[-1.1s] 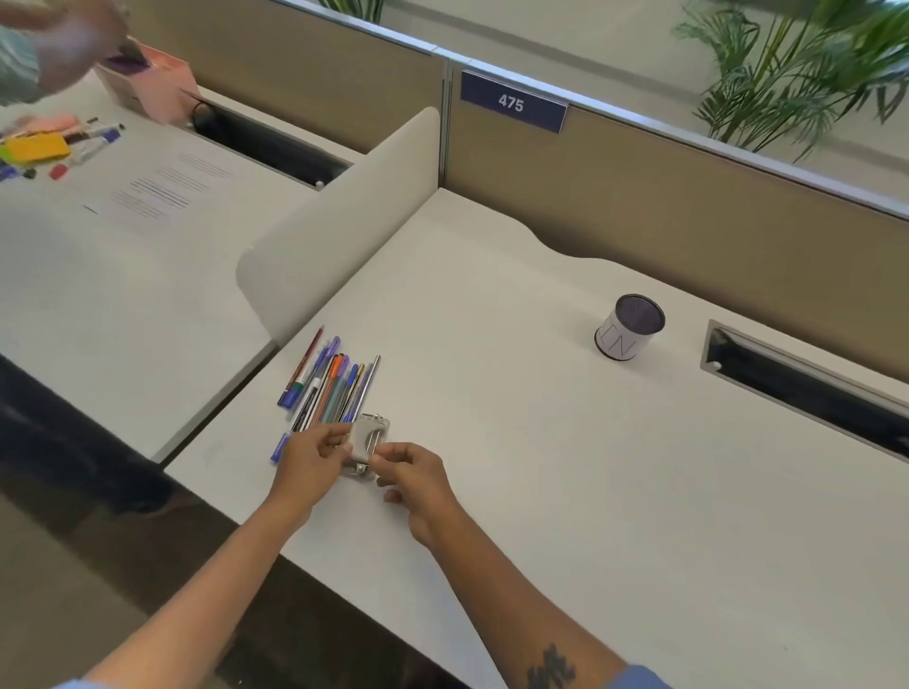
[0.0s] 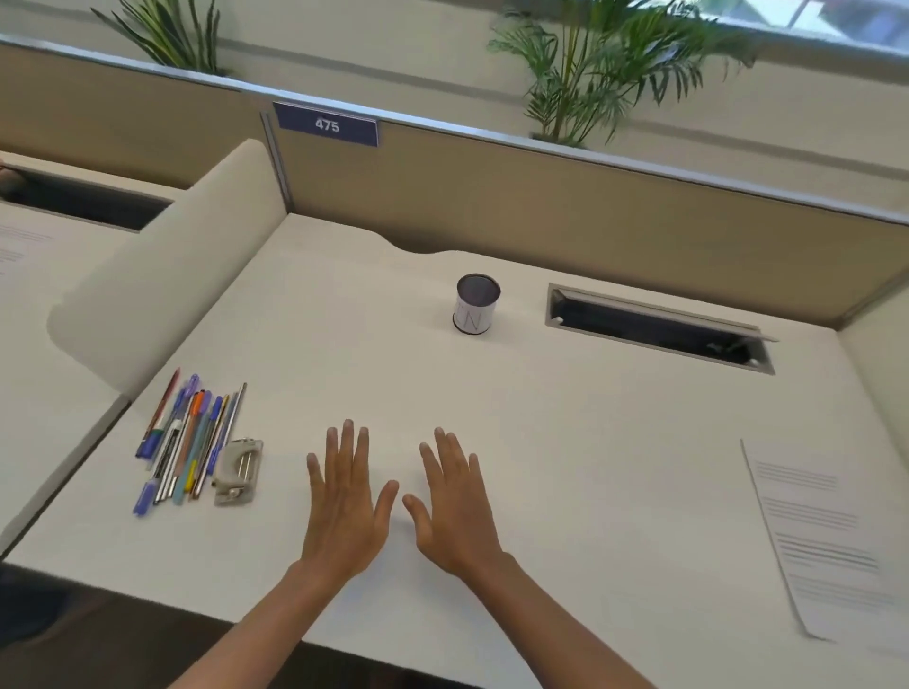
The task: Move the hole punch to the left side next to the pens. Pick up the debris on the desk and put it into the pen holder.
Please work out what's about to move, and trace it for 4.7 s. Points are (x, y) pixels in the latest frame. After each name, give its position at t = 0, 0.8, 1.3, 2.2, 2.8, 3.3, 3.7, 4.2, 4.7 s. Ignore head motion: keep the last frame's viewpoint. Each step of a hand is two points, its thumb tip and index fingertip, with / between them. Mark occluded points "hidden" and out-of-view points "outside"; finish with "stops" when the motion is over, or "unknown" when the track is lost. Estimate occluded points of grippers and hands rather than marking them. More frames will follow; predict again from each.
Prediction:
left hand: (388, 483)/(356, 432) (579, 516)/(553, 465) (574, 524)/(544, 477) (564, 524)/(547, 477) (565, 522)/(548, 476) (565, 522)/(550, 475) (566, 522)/(548, 475) (567, 521)/(546, 475) (575, 521)/(549, 473)
right hand: (409, 493)/(426, 443) (633, 536)/(652, 500) (668, 540)/(671, 512) (629, 508)/(637, 492) (630, 482)/(627, 476) (642, 488)/(630, 488) (651, 505)/(631, 492) (658, 498)/(637, 482) (590, 340)/(580, 328)

